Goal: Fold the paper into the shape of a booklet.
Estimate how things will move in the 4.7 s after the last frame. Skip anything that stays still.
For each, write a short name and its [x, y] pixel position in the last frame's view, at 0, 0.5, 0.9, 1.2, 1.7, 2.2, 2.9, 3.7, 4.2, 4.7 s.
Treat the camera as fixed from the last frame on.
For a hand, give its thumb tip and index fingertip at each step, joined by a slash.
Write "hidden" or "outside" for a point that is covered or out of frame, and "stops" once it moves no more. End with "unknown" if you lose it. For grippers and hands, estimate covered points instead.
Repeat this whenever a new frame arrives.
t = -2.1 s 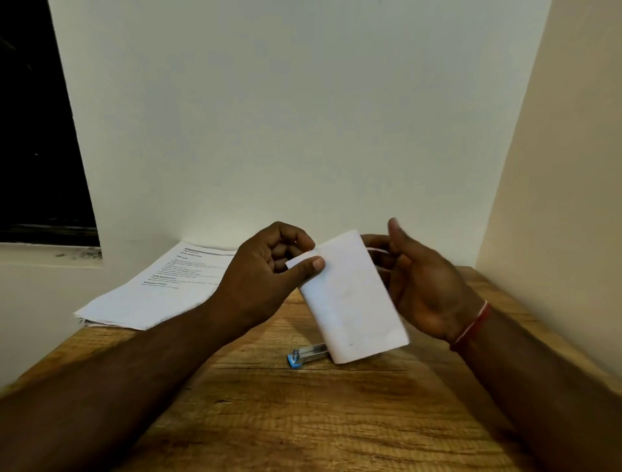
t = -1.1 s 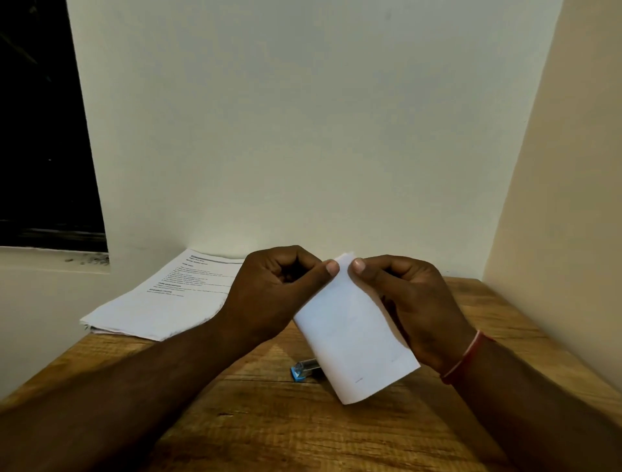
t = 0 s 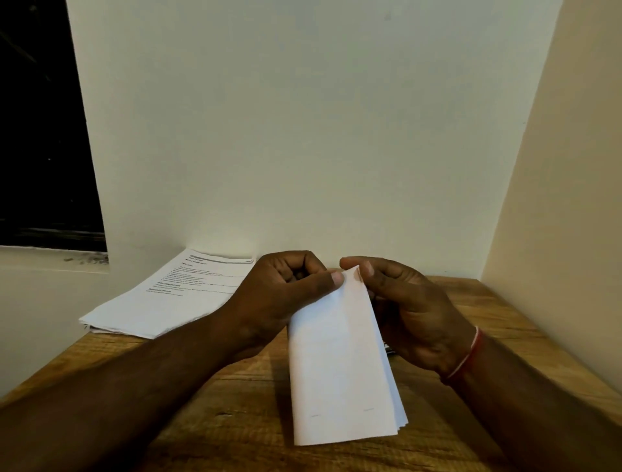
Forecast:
folded white paper: [340, 358] [332, 365] [319, 349] [319, 344] [329, 335] [323, 352] [315, 355] [321, 357] [322, 362] [320, 367]
small blue and metal stapler: [379, 352] [379, 352] [379, 352] [379, 352] [379, 352] [379, 352] hidden hidden [387, 361] [377, 370]
left hand: [340, 273]/[323, 291] [341, 279]/[329, 294] [332, 281]/[315, 289] [335, 278]/[318, 286] [316, 270]/[308, 278] [303, 300]/[306, 295] [294, 329]/[294, 325] [296, 339]/[294, 327] [300, 347]/[297, 328] [295, 409]/[297, 335]
right hand: [364, 268]/[342, 263] [361, 275]/[343, 271] [349, 279]/[338, 274] [354, 275]/[342, 277] [364, 276]/[359, 285] [350, 299]/[355, 315] [340, 323]/[340, 336] [348, 352]/[341, 320] [402, 348]/[381, 341] [330, 327]/[324, 313]

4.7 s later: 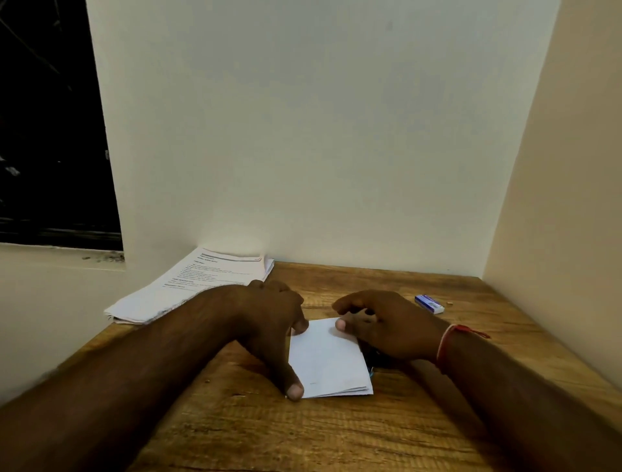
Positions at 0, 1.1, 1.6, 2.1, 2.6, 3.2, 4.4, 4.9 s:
folded white paper: [328, 357] [325, 264] [332, 279] [338, 282] [333, 282] [337, 279] [324, 267] [323, 268]
small blue and metal stapler: [374, 362] [374, 362] [374, 362] [374, 362] [374, 362] [374, 362] [374, 362] [389, 341]
left hand: [305, 394]/[306, 328] [308, 263]/[306, 247] [307, 282]/[319, 267] [318, 283]/[321, 280] [313, 291]/[307, 275] [308, 272]/[309, 286] [301, 279]/[298, 271] [302, 278]/[298, 268]
right hand: [338, 320]/[332, 307] [339, 285]/[346, 261] [356, 288]/[357, 275] [370, 284]/[366, 272] [367, 281]/[366, 279] [374, 269]/[370, 271] [380, 269]/[378, 275] [409, 329]/[394, 319]

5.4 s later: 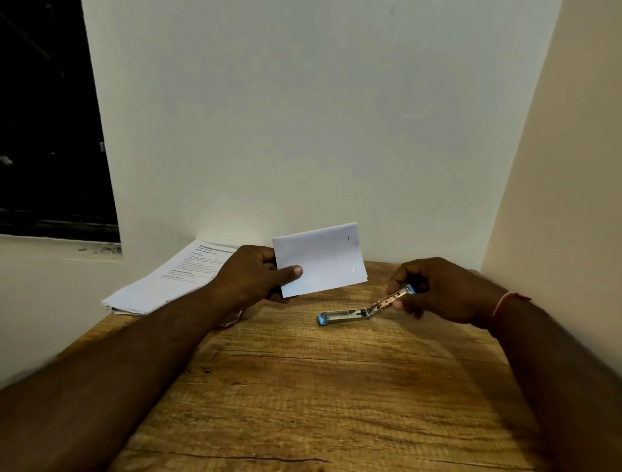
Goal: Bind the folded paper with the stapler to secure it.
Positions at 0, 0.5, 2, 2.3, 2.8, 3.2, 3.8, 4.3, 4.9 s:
folded white paper: [320, 260] [314, 252] [317, 243] [327, 255] [333, 276] [317, 281] [310, 266] [314, 262] [307, 245]
small blue and metal stapler: [369, 310] [343, 322] [366, 292] [400, 282] [399, 280] [381, 295] [367, 308] [356, 315] [340, 312]
left hand: [298, 270]/[294, 260] [293, 263]/[287, 254] [295, 249]/[296, 249] [300, 247]/[301, 247] [313, 279]/[309, 258] [310, 274]/[311, 259] [303, 275]/[303, 244] [313, 278]/[309, 243] [317, 272]/[297, 230]
right hand: [396, 305]/[393, 295] [338, 308]/[330, 301] [337, 283]/[341, 291] [363, 270]/[368, 274] [372, 266]/[368, 272] [364, 257]/[361, 282] [358, 287]/[342, 293] [343, 301]/[334, 300] [337, 293]/[328, 288]

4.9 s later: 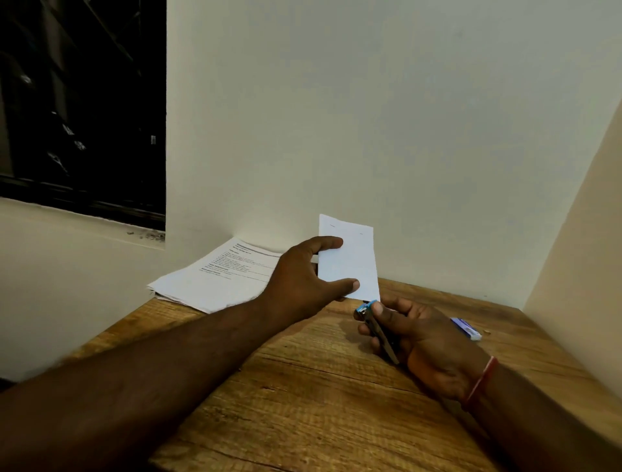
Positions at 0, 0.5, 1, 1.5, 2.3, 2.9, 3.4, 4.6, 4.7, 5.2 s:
folded white paper: [348, 259] [358, 262] [365, 296] [362, 302] [363, 297] [354, 287] [358, 292] [355, 305] stops
small blue and metal stapler: [378, 332] [386, 318] [419, 313] [424, 314] [424, 311] [412, 328] [423, 338] stops
left hand: [355, 287]/[339, 242] [369, 297]/[349, 242] [355, 302]/[365, 266] [353, 308]/[367, 274] [353, 299]/[360, 273] [341, 288]/[340, 275] [357, 295]/[351, 274] [378, 270]/[368, 270] [376, 272]/[368, 270] [383, 273]/[376, 276]
right hand: [374, 312]/[363, 305] [389, 297]/[379, 291] [409, 295]/[399, 282] [415, 293]/[401, 284] [413, 289]/[404, 279] [377, 338]/[386, 309] [389, 292]/[385, 278] [380, 288]/[376, 268] [382, 288]/[376, 272] [382, 288]/[381, 284]

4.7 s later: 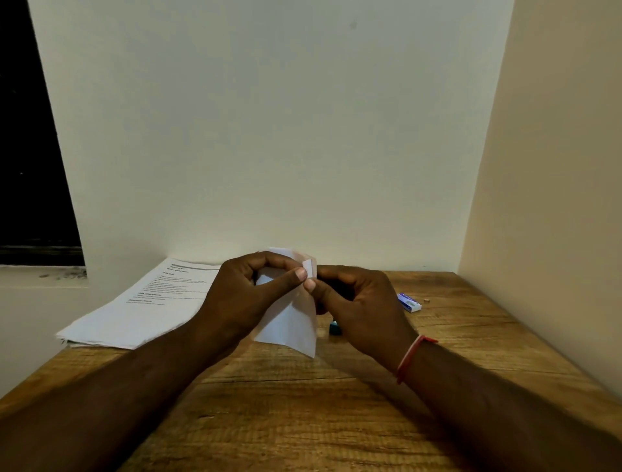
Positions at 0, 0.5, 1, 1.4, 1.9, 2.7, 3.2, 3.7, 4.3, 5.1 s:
folded white paper: [288, 305] [289, 303] [290, 301] [295, 300] [292, 295] [279, 272] [288, 273] [297, 279] [301, 281] [302, 282]
small blue and metal stapler: [337, 327] [337, 327] [337, 327] [337, 327] [337, 327] [348, 324] [335, 307] [331, 299] [336, 294] [336, 291]
left hand: [301, 269]/[298, 268] [307, 270]/[305, 273] [307, 267]/[309, 270] [304, 276]/[298, 264] [297, 275]/[291, 259] [278, 276]/[275, 254] [286, 289]/[285, 262] [294, 296]/[295, 267] stops
right hand: [313, 283]/[305, 269] [313, 284]/[312, 279] [325, 273]/[319, 278] [338, 261]/[324, 271] [324, 278]/[314, 280] [323, 337]/[333, 320] [324, 291]/[319, 289] [323, 291]/[318, 283] [333, 291]/[326, 280] [330, 289]/[330, 285]

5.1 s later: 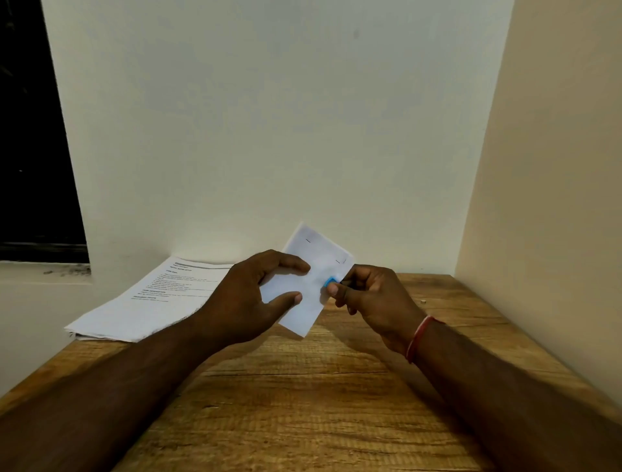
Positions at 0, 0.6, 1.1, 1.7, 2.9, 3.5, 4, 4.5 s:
folded white paper: [304, 280] [286, 264] [289, 271] [299, 276] [294, 310] [292, 309] [306, 290] [306, 314]
small blue and metal stapler: [337, 289] [344, 322] [343, 326] [343, 326] [343, 326] [343, 326] [343, 326] hidden
left hand: [298, 296]/[301, 267] [279, 269]/[279, 250] [285, 274]/[285, 256] [284, 285]/[292, 268] [309, 279]/[309, 284] [308, 275]/[309, 286] [298, 276]/[301, 261] [301, 286]/[299, 271]
right hand: [331, 288]/[331, 284] [321, 332]/[323, 305] [315, 305]/[311, 290] [335, 277]/[326, 281] [312, 290]/[309, 295] [326, 278]/[319, 292] [334, 268]/[339, 253] [328, 268]/[327, 275]

